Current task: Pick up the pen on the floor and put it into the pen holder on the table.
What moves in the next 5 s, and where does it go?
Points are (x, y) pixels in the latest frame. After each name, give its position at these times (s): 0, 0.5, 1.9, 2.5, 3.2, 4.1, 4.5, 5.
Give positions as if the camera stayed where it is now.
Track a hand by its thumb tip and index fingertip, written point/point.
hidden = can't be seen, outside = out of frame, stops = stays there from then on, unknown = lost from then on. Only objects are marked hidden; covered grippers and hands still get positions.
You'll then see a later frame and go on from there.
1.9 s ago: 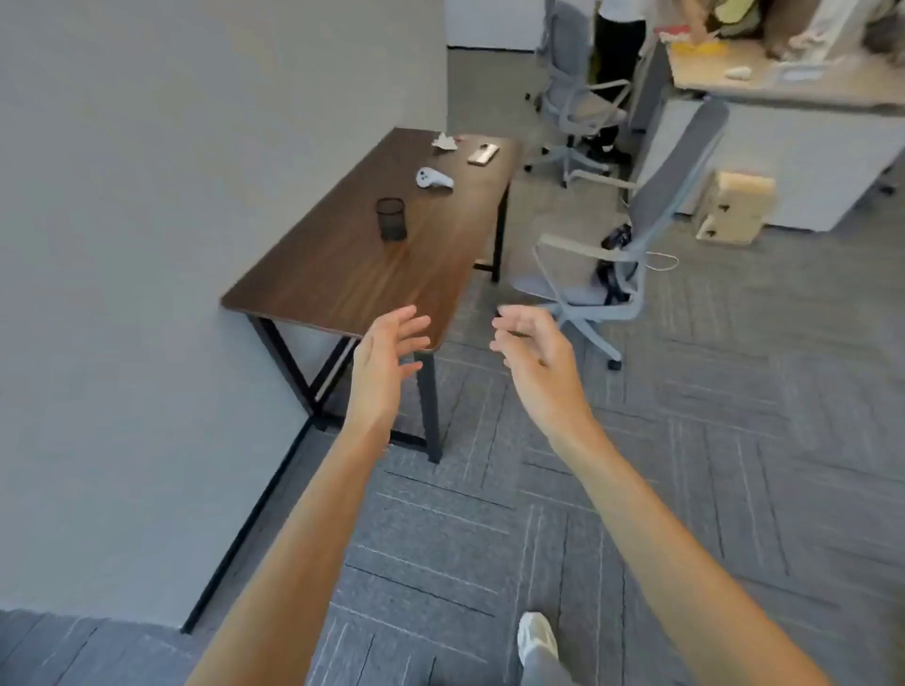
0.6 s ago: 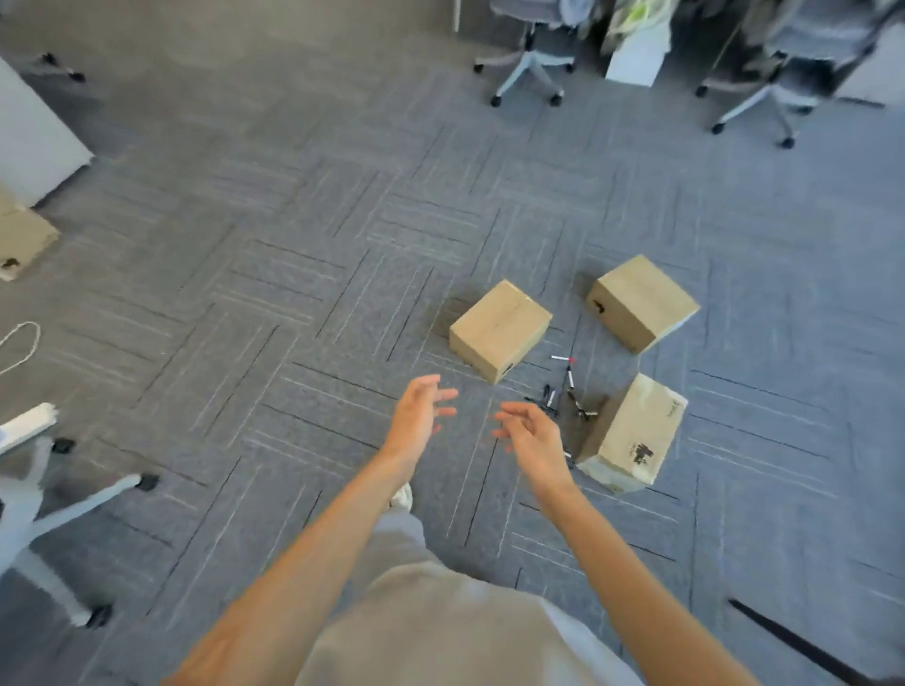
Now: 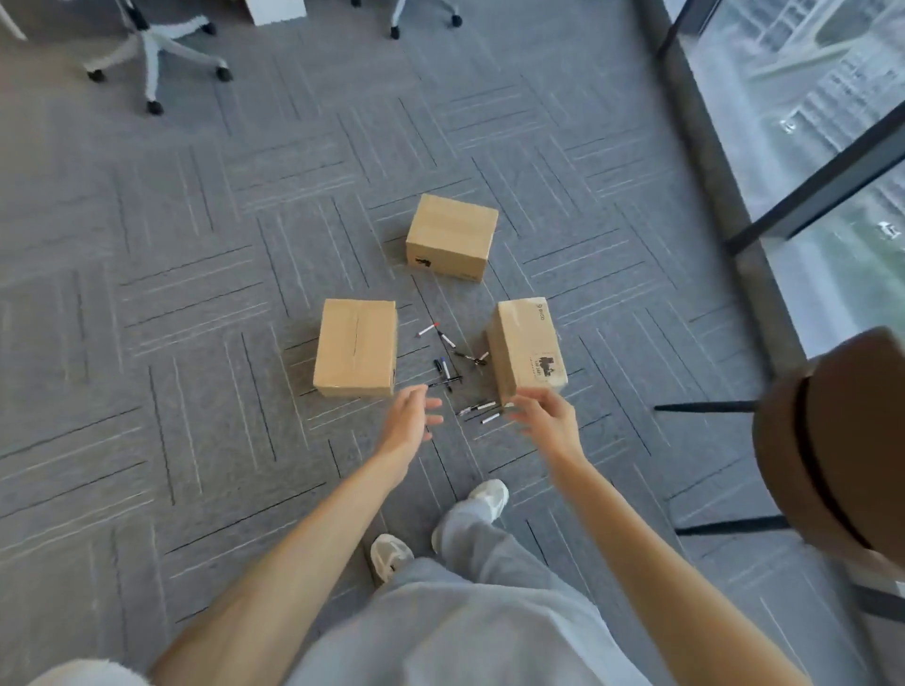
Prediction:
bunch of black pens with a red-capped marker: (468, 410) (468, 410) (477, 400) (477, 404) (446, 376) (445, 378) (415, 369) (410, 376)
bunch of white markers with blue and black caps: (491, 417) (491, 417) (492, 419) (493, 416) (488, 410) (476, 410) (468, 379) (449, 368)
left hand: (421, 389)/(430, 388) (456, 362)/(462, 363) (474, 402)/(472, 398) (474, 411)/(469, 399) (444, 380)/(440, 387) (440, 388)/(437, 386) (417, 378)/(419, 389) (414, 385)/(415, 389)
right hand: (517, 401)/(512, 396) (534, 394)/(532, 391) (492, 415)/(500, 418) (491, 417)/(488, 421) (485, 405)/(482, 416) (472, 406)/(470, 416) (463, 377)/(463, 386) (441, 371)/(453, 366)

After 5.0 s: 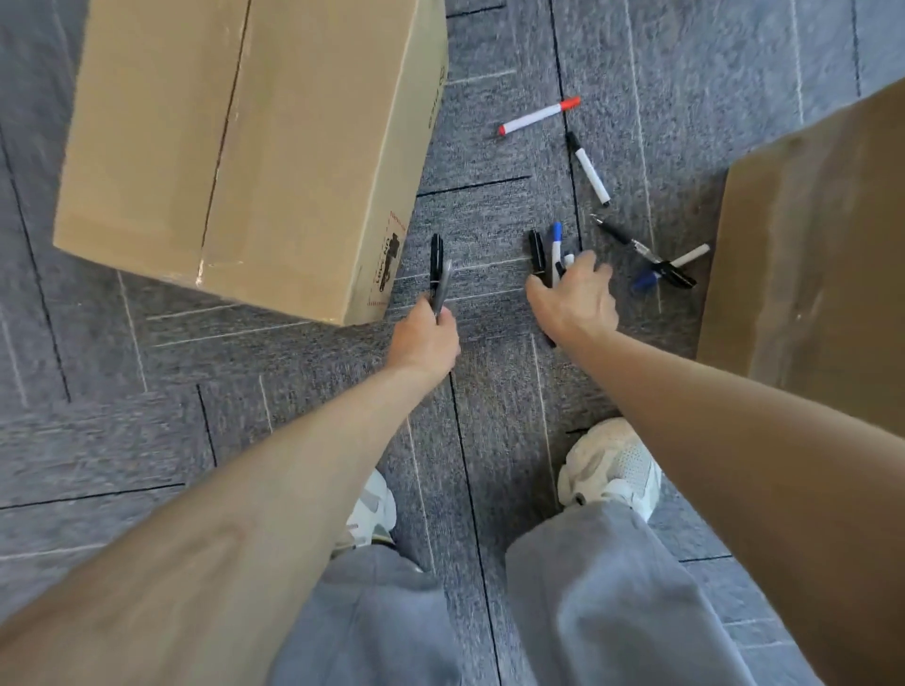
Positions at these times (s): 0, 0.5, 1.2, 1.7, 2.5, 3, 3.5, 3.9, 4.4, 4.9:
bunch of black pens with a red-capped marker: (437, 276) (469, 282) (657, 225) (613, 234) (499, 218) (510, 132) (566, 101) (567, 115) hidden hidden
bunch of white markers with blue and black caps: (567, 269) (587, 275) (683, 320) (676, 316) (646, 234) (588, 157) (629, 189) (715, 188) hidden hidden
left hand: (445, 304)/(446, 310) (468, 310)/(461, 318) (639, 250)/(640, 225) (608, 251)/(583, 266) (515, 239)/(511, 260) (517, 153)/(496, 177) (566, 129)/(529, 113) (582, 151)/(572, 178) unknown
right hand: (539, 275)/(580, 264) (579, 274)/(600, 290) (668, 317)/(657, 342) (656, 309)/(653, 332) (637, 240)/(633, 267) (593, 166)/(610, 153) (614, 197)/(616, 226) (684, 187)/(690, 223) unknown

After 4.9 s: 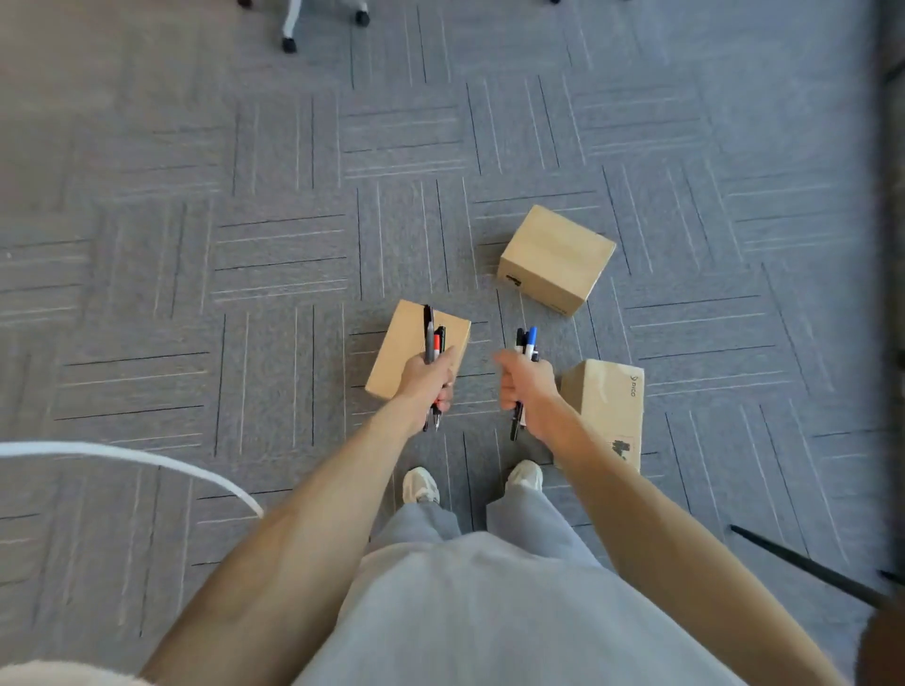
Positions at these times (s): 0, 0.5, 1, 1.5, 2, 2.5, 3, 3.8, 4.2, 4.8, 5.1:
bunch of black pens with a red-capped marker: (433, 356) (375, 399) outside outside outside hidden hidden hidden hidden hidden hidden
bunch of white markers with blue and black caps: (523, 371) (465, 355) outside outside outside outside hidden hidden hidden hidden hidden
left hand: (457, 351)/(446, 367) (397, 383)/(398, 405) outside outside outside unknown
right hand: (497, 366)/(518, 367) (431, 364)/(458, 363) outside outside outside unknown

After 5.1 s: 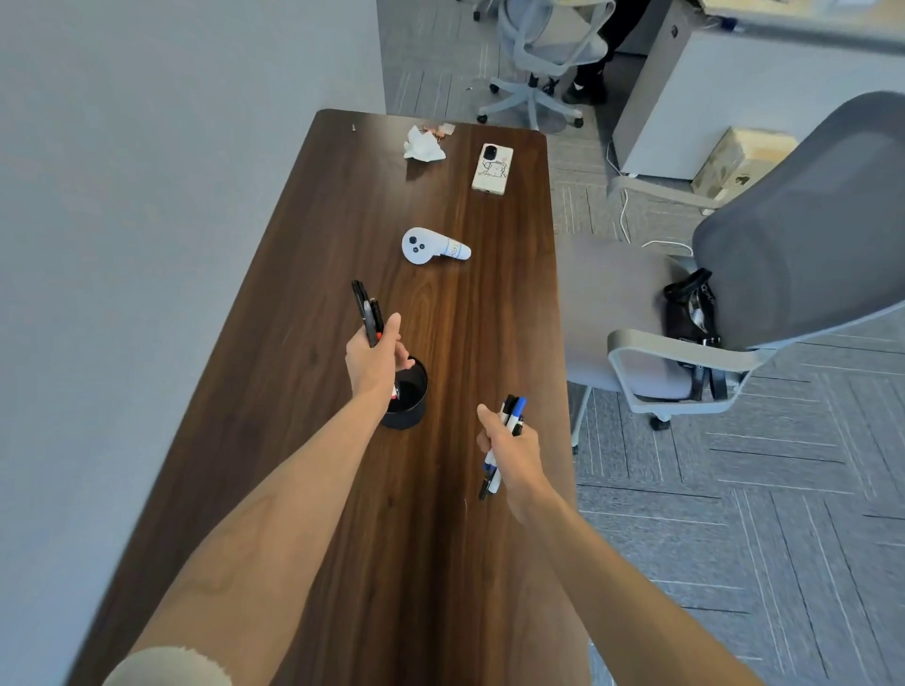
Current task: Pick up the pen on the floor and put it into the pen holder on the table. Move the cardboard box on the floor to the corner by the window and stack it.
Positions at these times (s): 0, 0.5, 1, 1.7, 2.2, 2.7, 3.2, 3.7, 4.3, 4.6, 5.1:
bunch of black pens with a red-capped marker: (373, 327) (384, 371) (367, 381) (367, 381) (367, 381) (367, 381) (367, 381) (367, 381) hidden hidden hidden
bunch of white markers with blue and black caps: (502, 443) (493, 446) (478, 409) (402, 349) (396, 371) (391, 370) (391, 370) (391, 370) hidden hidden hidden
left hand: (394, 317)/(398, 334) (386, 329)/(393, 340) (347, 323)/(357, 326) (285, 362)/(301, 360) (273, 373)/(287, 368) (276, 377)/(290, 374) (392, 404)/(411, 406) (764, 648)/(802, 675) outside outside outside
right hand: (479, 410)/(485, 429) (470, 415)/(474, 433) (458, 374)/(451, 398) (376, 321)/(384, 339) (384, 352)/(389, 345) (408, 349)/(408, 334) (486, 429)/(476, 415) outside outside outside outside

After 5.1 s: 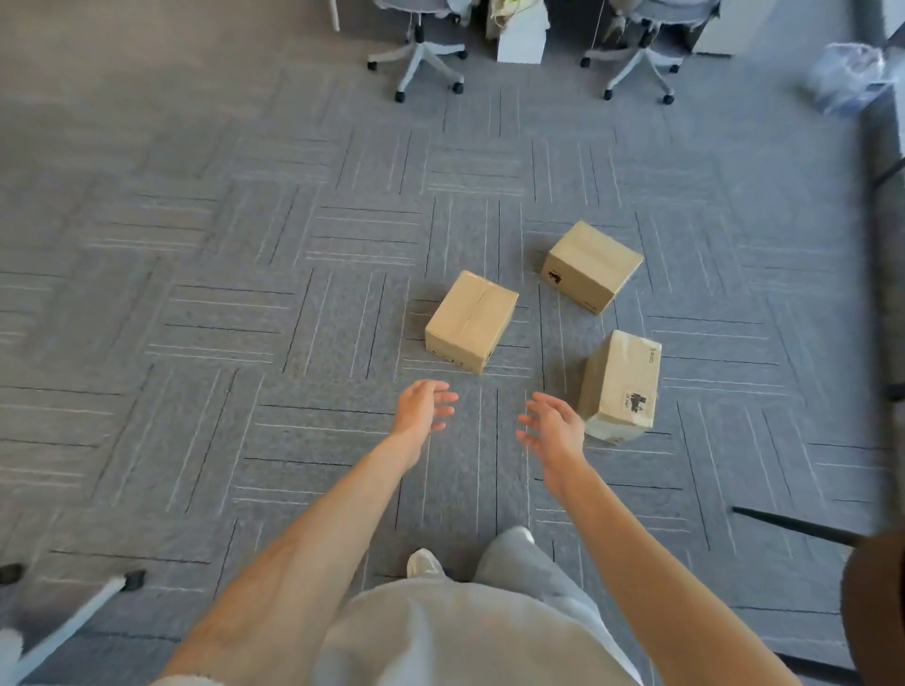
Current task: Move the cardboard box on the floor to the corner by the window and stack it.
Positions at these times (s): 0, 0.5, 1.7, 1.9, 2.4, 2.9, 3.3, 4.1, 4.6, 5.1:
brown cardboard box with a taped top seam: (471, 321) (471, 321) (471, 321) (471, 321) (483, 305) (569, 218) (653, 159) (798, 384) outside outside
left hand: (433, 387)/(448, 388) (467, 232)/(477, 240) (449, 288)/(448, 302) (448, 284)/(440, 298) (475, 281)/(459, 288) (551, 191)/(540, 194) (624, 127)/(617, 132) (789, 302)/(804, 319) outside outside
right hand: (537, 406)/(532, 397) (540, 250)/(536, 251) (510, 312)/(506, 325) (511, 317)/(507, 333) (514, 298)/(507, 322) (601, 223)/(599, 230) (694, 180)/(685, 186) (780, 425)/(788, 456) outside outside

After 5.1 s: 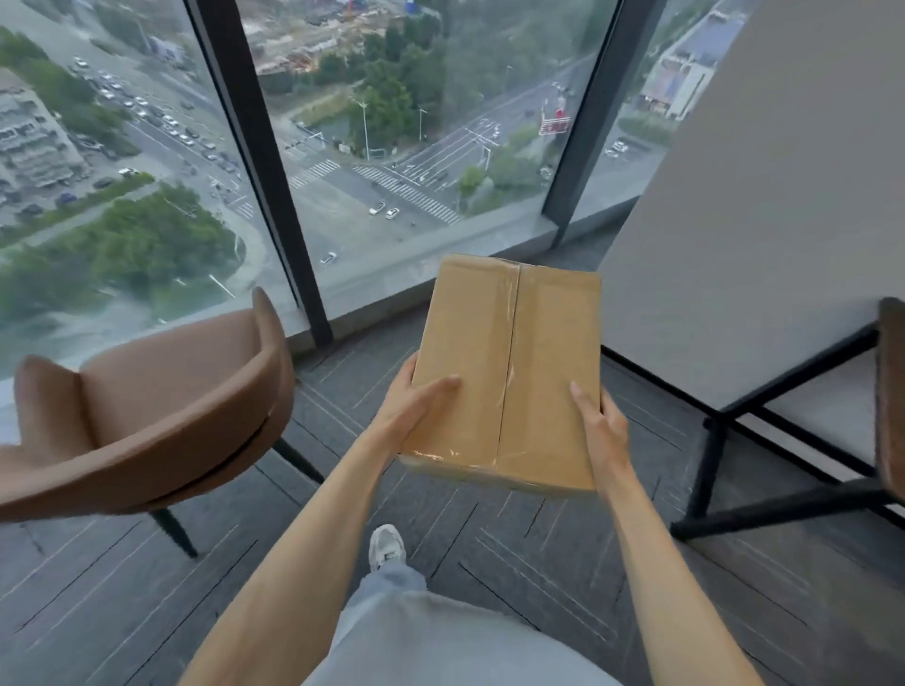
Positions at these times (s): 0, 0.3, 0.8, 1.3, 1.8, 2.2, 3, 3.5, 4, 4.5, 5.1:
brown cardboard box with a taped top seam: (506, 373) (518, 281) (534, 183) (563, 137) (580, 130) (591, 164) (576, 235) (580, 240) (584, 236) (587, 222) (587, 222)
left hand: (459, 371)/(432, 350) (478, 276)/(458, 264) (503, 180)/(491, 177) (535, 129)/(528, 139) (563, 127)/(555, 134) (573, 163)/(568, 165) (555, 236)/(556, 237) (560, 238)/(561, 241) (561, 239)/(561, 243) (572, 227)/(568, 232) (608, 124)/(607, 133)
right hand: (574, 382)/(571, 374) (574, 299)/(576, 300) (570, 209)/(571, 207) (594, 159)/(594, 158) (601, 154)/(601, 159) (602, 186)/(604, 195) (587, 248)/(589, 261) (601, 247)/(595, 271) (605, 238)/(601, 256) (603, 237)/(598, 252) (619, 139)/(612, 150)

